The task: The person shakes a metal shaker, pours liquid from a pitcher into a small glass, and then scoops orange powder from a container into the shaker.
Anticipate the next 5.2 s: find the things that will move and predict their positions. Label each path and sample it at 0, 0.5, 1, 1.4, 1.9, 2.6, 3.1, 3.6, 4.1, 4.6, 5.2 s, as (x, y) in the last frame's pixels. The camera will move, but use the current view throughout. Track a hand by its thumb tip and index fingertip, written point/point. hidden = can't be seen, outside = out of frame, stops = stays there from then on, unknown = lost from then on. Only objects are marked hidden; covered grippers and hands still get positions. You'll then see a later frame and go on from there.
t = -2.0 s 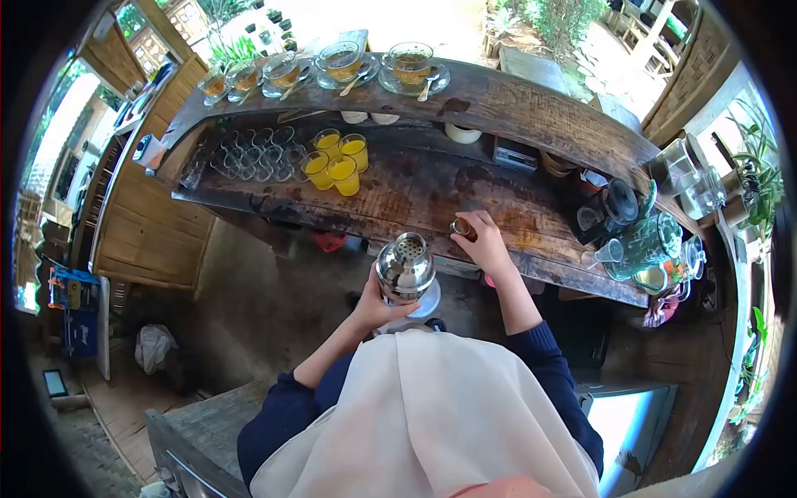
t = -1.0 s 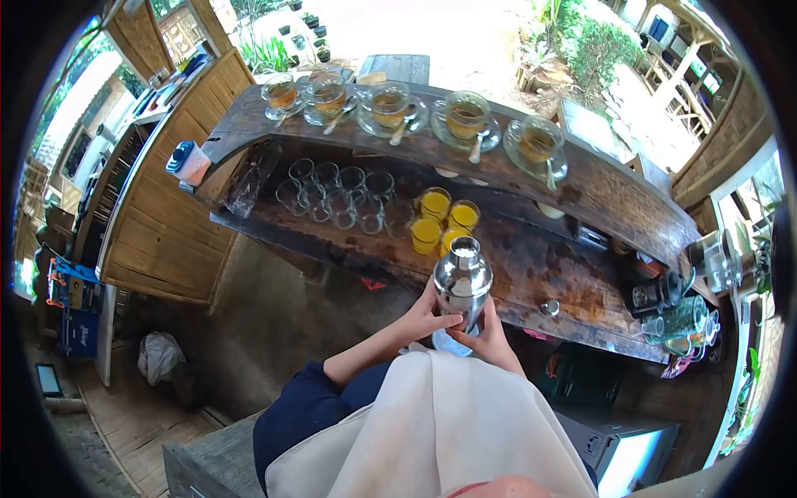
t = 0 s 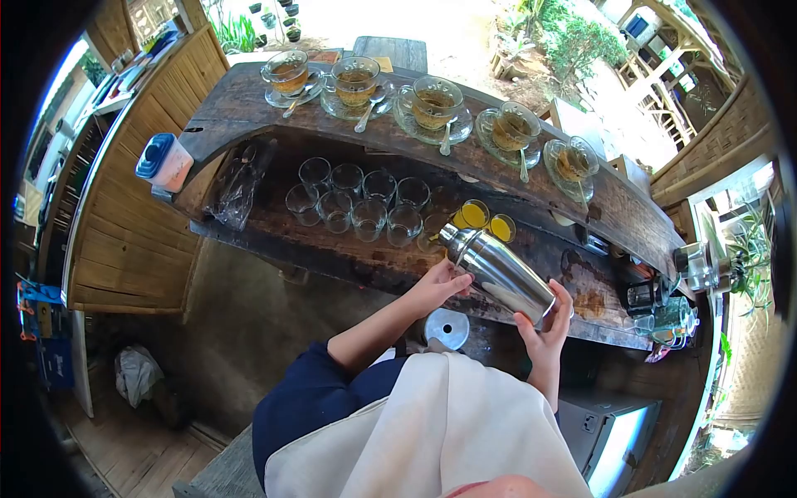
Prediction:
steel cocktail shaker: (501, 274) (501, 252) (480, 224) (472, 216) (479, 224) (503, 281) (522, 300) (570, 296) (589, 290) (596, 289) (617, 291)
small steel shaker cap: (567, 312) (567, 312) (567, 312) (567, 312) (567, 312) (567, 312) (567, 312) (571, 312) (620, 297) (639, 293) (646, 290)
left hand: (467, 276)/(470, 268) (463, 259)/(480, 261) (444, 240)/(476, 242) (435, 235)/(472, 234) (441, 239)/(478, 240) (477, 289)/(478, 259) (528, 328)/(515, 280) (574, 324)/(570, 275) (590, 320)/(592, 271) (599, 318)/(601, 270) (608, 315)/(616, 272)
right hand: (512, 317)/(550, 281) (517, 284)/(560, 246) (495, 244)/(532, 200) (480, 232)/(513, 184) (490, 244)/(528, 196) (514, 334)/(547, 293) (524, 337)/(547, 302) (564, 317)/(580, 297) (615, 301)/(624, 292) (629, 296)/(639, 282) (634, 289)/(642, 279)

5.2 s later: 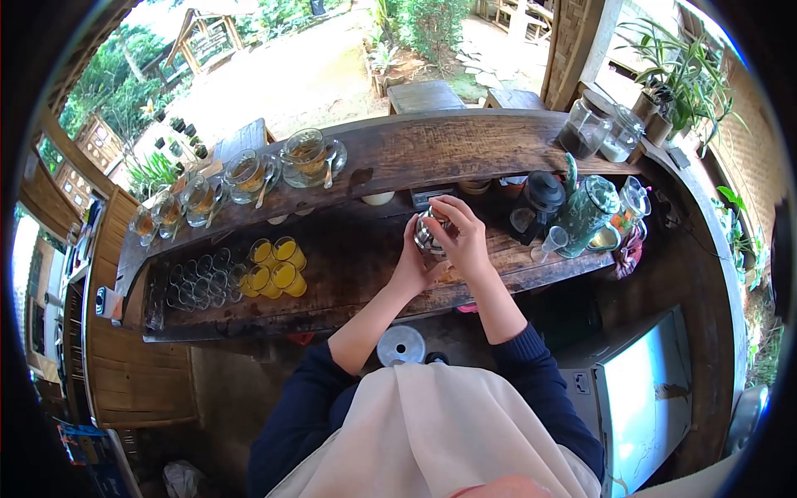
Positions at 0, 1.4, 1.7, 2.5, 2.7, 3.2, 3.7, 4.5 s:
steel cocktail shaker: (431, 235) (490, 222) (496, 221) stops
small steel shaker cap: (437, 212) (501, 202) (509, 200) stops
left hand: (451, 265)/(417, 215) (502, 251)/(472, 212) (509, 249)/(479, 210) (506, 293)/(491, 266) (522, 290)/(520, 268) (550, 260)/(544, 235) (549, 254)/(545, 240) (548, 258)/(549, 244)
right hand: (426, 222)/(431, 203) (477, 238)/(515, 198) (482, 242)/(521, 206) (543, 266)/(577, 248) (546, 263)/(578, 247) (545, 267)/(553, 249) (545, 266)/(551, 254) (643, 228)/(635, 222)

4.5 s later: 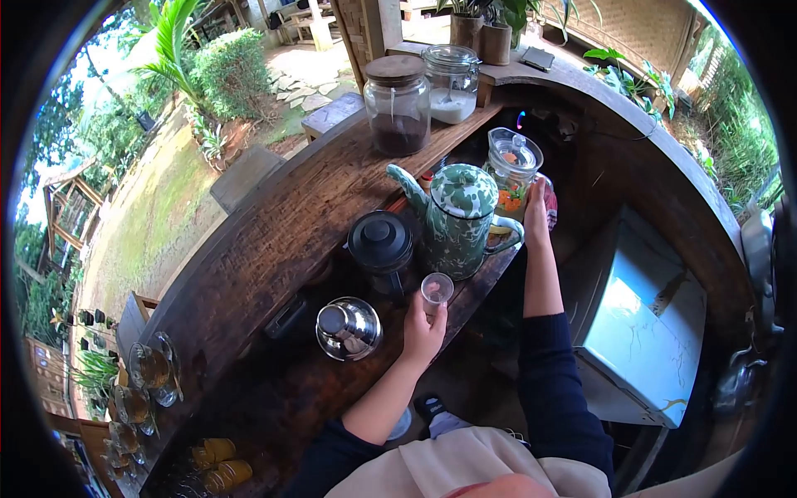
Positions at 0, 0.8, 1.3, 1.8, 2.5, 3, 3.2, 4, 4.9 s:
glass pitcher with orange print: (511, 173) (517, 173) (533, 205) (544, 240) (514, 293) (477, 300) (470, 299) (468, 290) (461, 288)
left hand: (443, 305)/(434, 287) (437, 309)/(434, 296) (440, 311)/(433, 294) (444, 311)/(438, 295) (445, 311)/(435, 301) (450, 308)/(439, 310) (448, 308)/(438, 309) (448, 311)/(444, 306) (449, 311)/(446, 301)
right hand: (542, 178)/(528, 170) (547, 173)/(527, 165) (572, 204)/(553, 188) (591, 248)/(571, 224) (566, 275)/(548, 263) (520, 271)/(516, 260) (516, 269)/(513, 259) (503, 268)/(509, 250) unknown

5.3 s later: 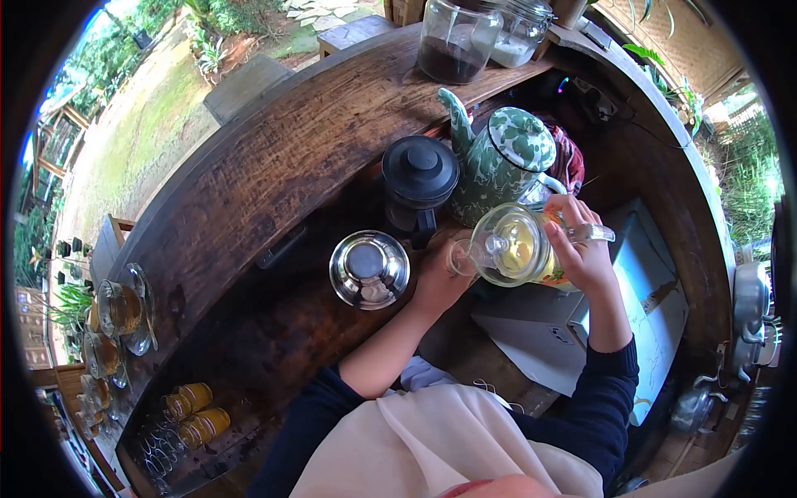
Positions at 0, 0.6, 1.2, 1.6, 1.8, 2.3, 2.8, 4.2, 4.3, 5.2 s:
glass pitcher with orange print: (526, 247) (529, 246) (524, 246) (520, 245) (519, 245) (522, 249) (544, 247) (571, 185) (569, 179) (574, 162)
right hand: (545, 225)/(550, 208) (547, 224)/(552, 209) (544, 224)/(549, 211) (543, 225)/(547, 209) (544, 225)/(547, 209) (551, 231)/(549, 219) (595, 245)/(576, 220) (619, 188)/(597, 166) (617, 181)/(595, 160) (611, 163)/(590, 144)

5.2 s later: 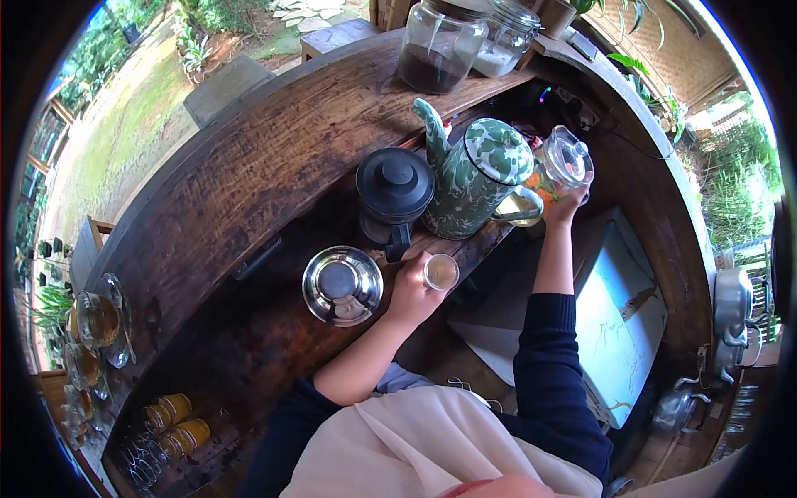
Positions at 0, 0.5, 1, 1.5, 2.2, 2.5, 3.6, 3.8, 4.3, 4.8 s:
small clear measuring glass: (440, 272) (441, 271) (440, 271) (441, 270) (441, 273) (441, 271) (411, 295) (406, 304) (394, 323) (381, 335)
glass pitcher with orange print: (553, 174) (545, 136) stops
right hand: (591, 175)/(570, 155) (572, 149)/(558, 133) (574, 146)/(553, 130) (569, 245)/(563, 233) (419, 287)/(435, 256) (420, 286)/(434, 257) (390, 315)/(398, 289) (384, 323)/(395, 295) (371, 344)/(381, 315) (358, 357)/(367, 328)

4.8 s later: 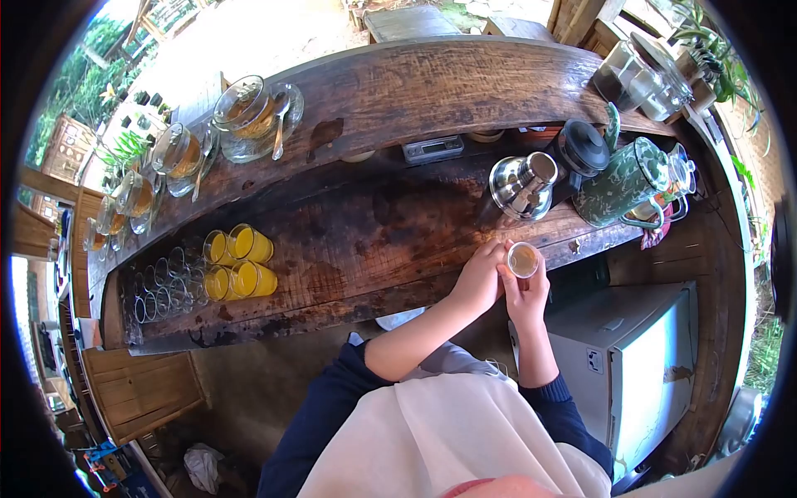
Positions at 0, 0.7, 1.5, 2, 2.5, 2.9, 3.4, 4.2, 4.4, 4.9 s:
small clear measuring glass: (522, 260) (461, 261) (358, 288) (329, 297) (281, 317) (266, 317) (238, 323) (225, 324) (220, 325) (199, 320)
left hand: (511, 266)/(510, 251) (457, 276)/(450, 251) (365, 300)/(358, 287) (341, 311)/(329, 294) (295, 327)/(278, 308) (279, 331)/(265, 313) (254, 336)/(240, 318) (236, 343)/(222, 322) (228, 349)/(215, 324) (195, 335)/(198, 330)
right hand: (500, 267)/(518, 245) (441, 274)/(456, 245) (343, 309)/(342, 278) (314, 318)/(311, 289) (272, 336)/(266, 308) (254, 339)/(251, 311) (228, 342)/(223, 316) (219, 341)/(217, 314) (217, 341)/(215, 313) (201, 336)/(193, 309)

